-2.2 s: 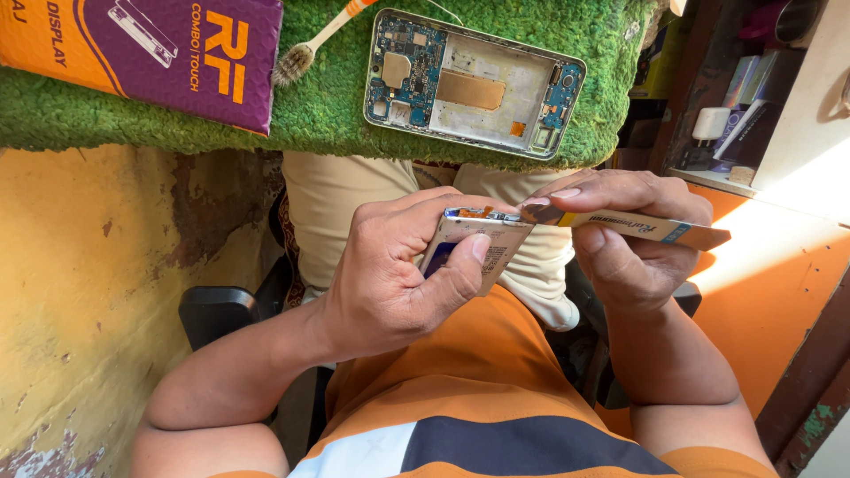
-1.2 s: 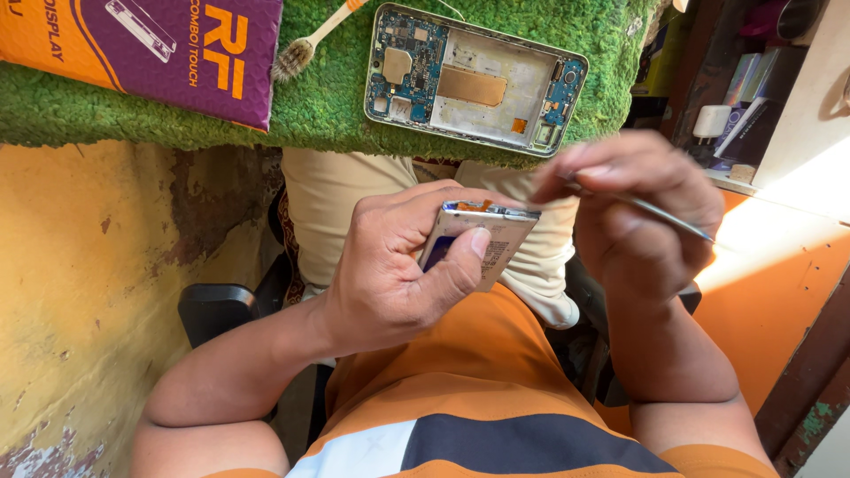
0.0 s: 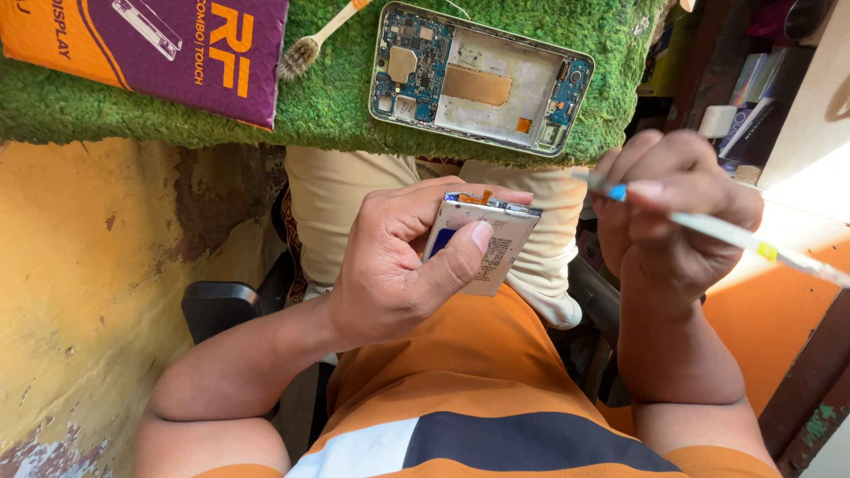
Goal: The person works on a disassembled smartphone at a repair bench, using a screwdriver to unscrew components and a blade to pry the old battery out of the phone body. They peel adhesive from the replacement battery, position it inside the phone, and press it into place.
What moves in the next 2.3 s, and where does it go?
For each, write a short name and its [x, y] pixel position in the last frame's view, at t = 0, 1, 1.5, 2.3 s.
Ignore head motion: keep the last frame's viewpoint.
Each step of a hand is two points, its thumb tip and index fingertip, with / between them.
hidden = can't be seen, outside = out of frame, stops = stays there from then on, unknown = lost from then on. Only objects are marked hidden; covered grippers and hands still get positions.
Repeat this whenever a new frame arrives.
white phone battery with blue label: [482, 246] [488, 240] [473, 140] [484, 68]
flat metal pry blade: [717, 231] [647, 151] [665, 149] [616, 123]
left hand: [485, 232]/[515, 209] [499, 231]/[518, 201] [498, 158]/[472, 70] [482, 130]/[510, 68]
right hand: [635, 233]/[631, 186] [569, 195]/[594, 166] [600, 127]/[637, 113] [562, 117]/[589, 78]

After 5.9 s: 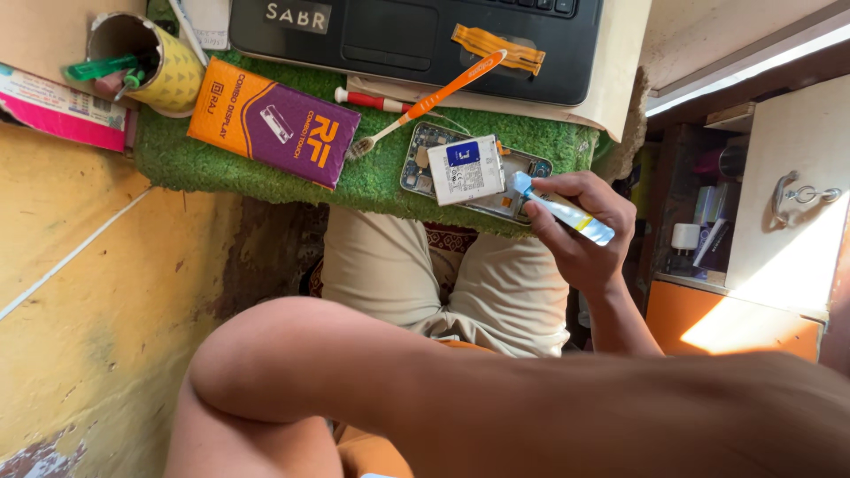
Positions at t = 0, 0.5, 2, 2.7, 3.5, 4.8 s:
flat metal pry blade: [563, 210] [556, 211] [540, 216] stops

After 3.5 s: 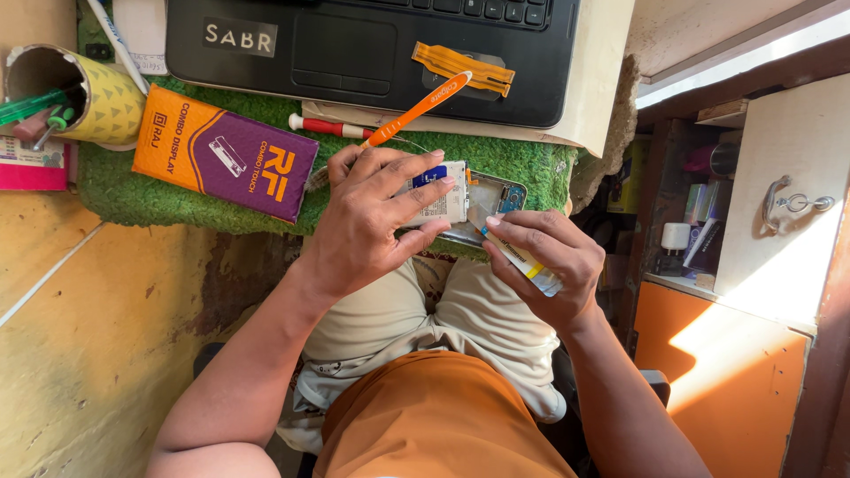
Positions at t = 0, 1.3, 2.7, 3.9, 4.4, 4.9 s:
white phone battery with blue label: [432, 193] [431, 194] [431, 195] [431, 195] [432, 198] [462, 252]
flat metal pry blade: [518, 256] [511, 254] [514, 252] [510, 255] [548, 244] [577, 243]
left hand: [444, 231]/[447, 188] [444, 231]/[446, 188] [443, 231]/[447, 189] [444, 232]/[446, 188] [443, 227]/[456, 173] [465, 245]/[455, 231]
right hand: [490, 245]/[492, 221] [488, 242]/[490, 220] [488, 240]/[493, 216] [483, 241]/[488, 219] [522, 232]/[522, 211] [564, 240]/[546, 221]

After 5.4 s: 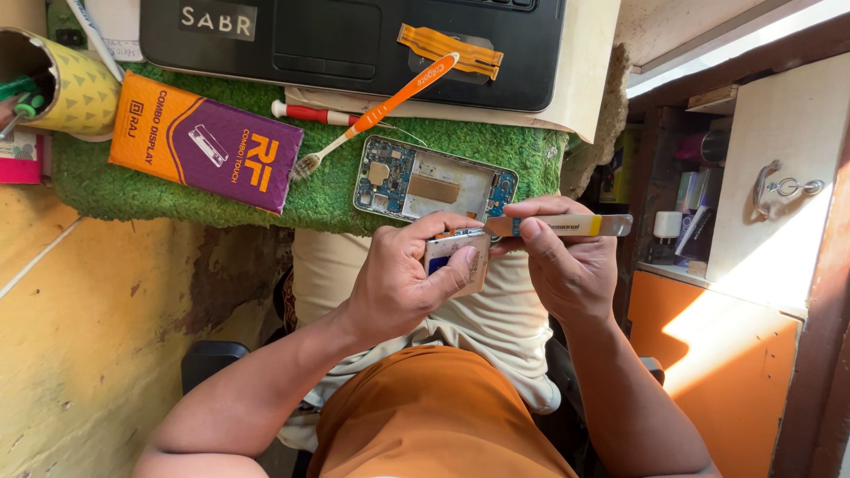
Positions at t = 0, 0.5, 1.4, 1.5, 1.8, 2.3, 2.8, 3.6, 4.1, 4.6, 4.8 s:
white phone battery with blue label: [457, 262] [453, 274] [451, 282] [450, 281] [449, 281] [448, 278] [418, 243] [452, 267] [458, 281] [463, 284] [470, 287]
flat metal pry blade: [559, 226] [548, 220] [544, 228] [545, 227] [545, 229] [543, 225] [579, 217] [564, 235] [564, 235] [556, 256] [558, 270]
left hand: [474, 254]/[485, 233] [466, 268]/[477, 249] [462, 279]/[469, 264] [464, 278]/[471, 264] [461, 277]/[468, 262] [460, 273]/[466, 257] [440, 232]/[431, 221] [468, 261]/[450, 230] [467, 269]/[447, 237] [446, 249]/[461, 207] [445, 250]/[467, 194]
right hand: [536, 224]/[520, 211] [530, 222]/[514, 216] [524, 233]/[508, 228] [522, 231]/[507, 227] [519, 233]/[506, 229] [526, 226]/[509, 222] [579, 210]/[539, 225] [516, 240]/[521, 228] [517, 242]/[520, 227] [509, 253]/[518, 241] [500, 257]/[511, 246]

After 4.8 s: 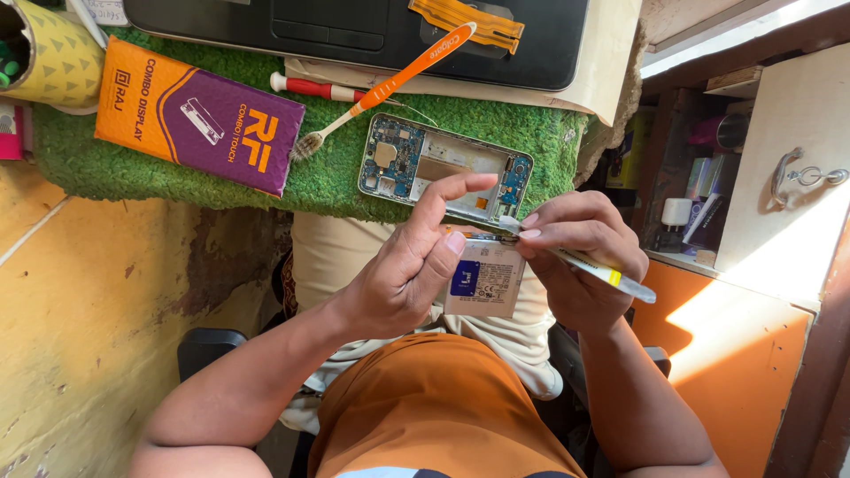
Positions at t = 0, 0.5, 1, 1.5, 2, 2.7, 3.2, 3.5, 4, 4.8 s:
white phone battery with blue label: [485, 278] [486, 277] [468, 269] [470, 270] [471, 264] [461, 276] stops
flat metal pry blade: [579, 262] [577, 271] [542, 287] [535, 296] [528, 298] [548, 285] [537, 286] [542, 280] [539, 281] [535, 289]
left hand: [460, 237]/[484, 178] [456, 247]/[479, 170] [455, 243]/[462, 155] [457, 250]/[464, 164] [456, 250]/[464, 166] [444, 245]/[460, 156] stops
right hand: [517, 246]/[530, 235] [515, 251]/[531, 242] [492, 272]/[499, 261] [483, 282]/[494, 268] [483, 274]/[490, 264] [501, 281]/[502, 270] [488, 279]/[491, 268] [499, 267]/[496, 262] [493, 269]/[496, 263] [485, 277]/[491, 269]

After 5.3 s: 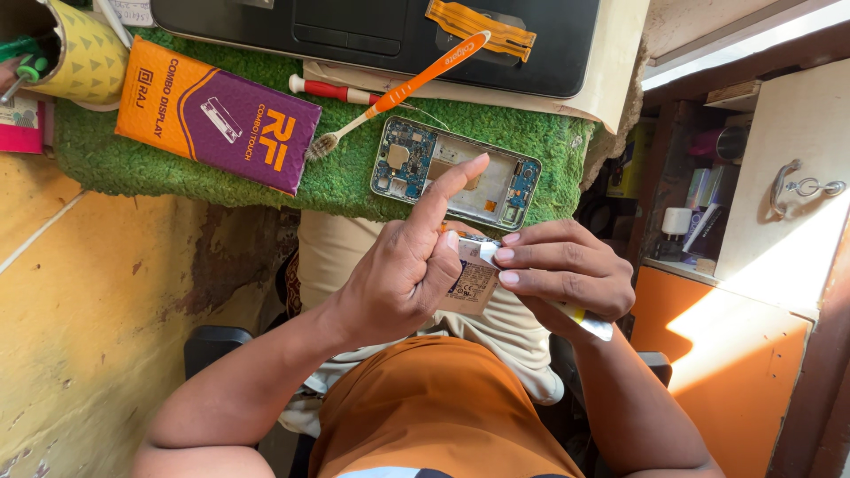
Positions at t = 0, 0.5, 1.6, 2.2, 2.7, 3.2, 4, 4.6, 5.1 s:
white phone battery with blue label: [470, 276] [471, 277] [477, 259] [479, 258] [480, 258] [479, 260] [484, 257] [482, 257] [469, 260]
flat metal pry blade: [546, 292] [544, 292] [593, 264] [540, 279] [545, 275] [554, 267] [567, 258] [600, 240] [563, 249]
left hand: [452, 240]/[472, 154] [455, 240]/[478, 154] [466, 237]/[469, 210] [473, 237]/[479, 212] [472, 240]/[479, 217] [474, 240]/[479, 219] [474, 243]/[481, 218] [478, 243]/[476, 211] [491, 256]/[500, 226]
right hand: [495, 277]/[506, 271] [494, 273]/[503, 269] [554, 246]/[549, 230] [511, 265]/[506, 260] [524, 269]/[510, 259] [521, 246]/[523, 244] [525, 236]/[528, 232] [608, 231]/[573, 229] [512, 253]/[514, 247]

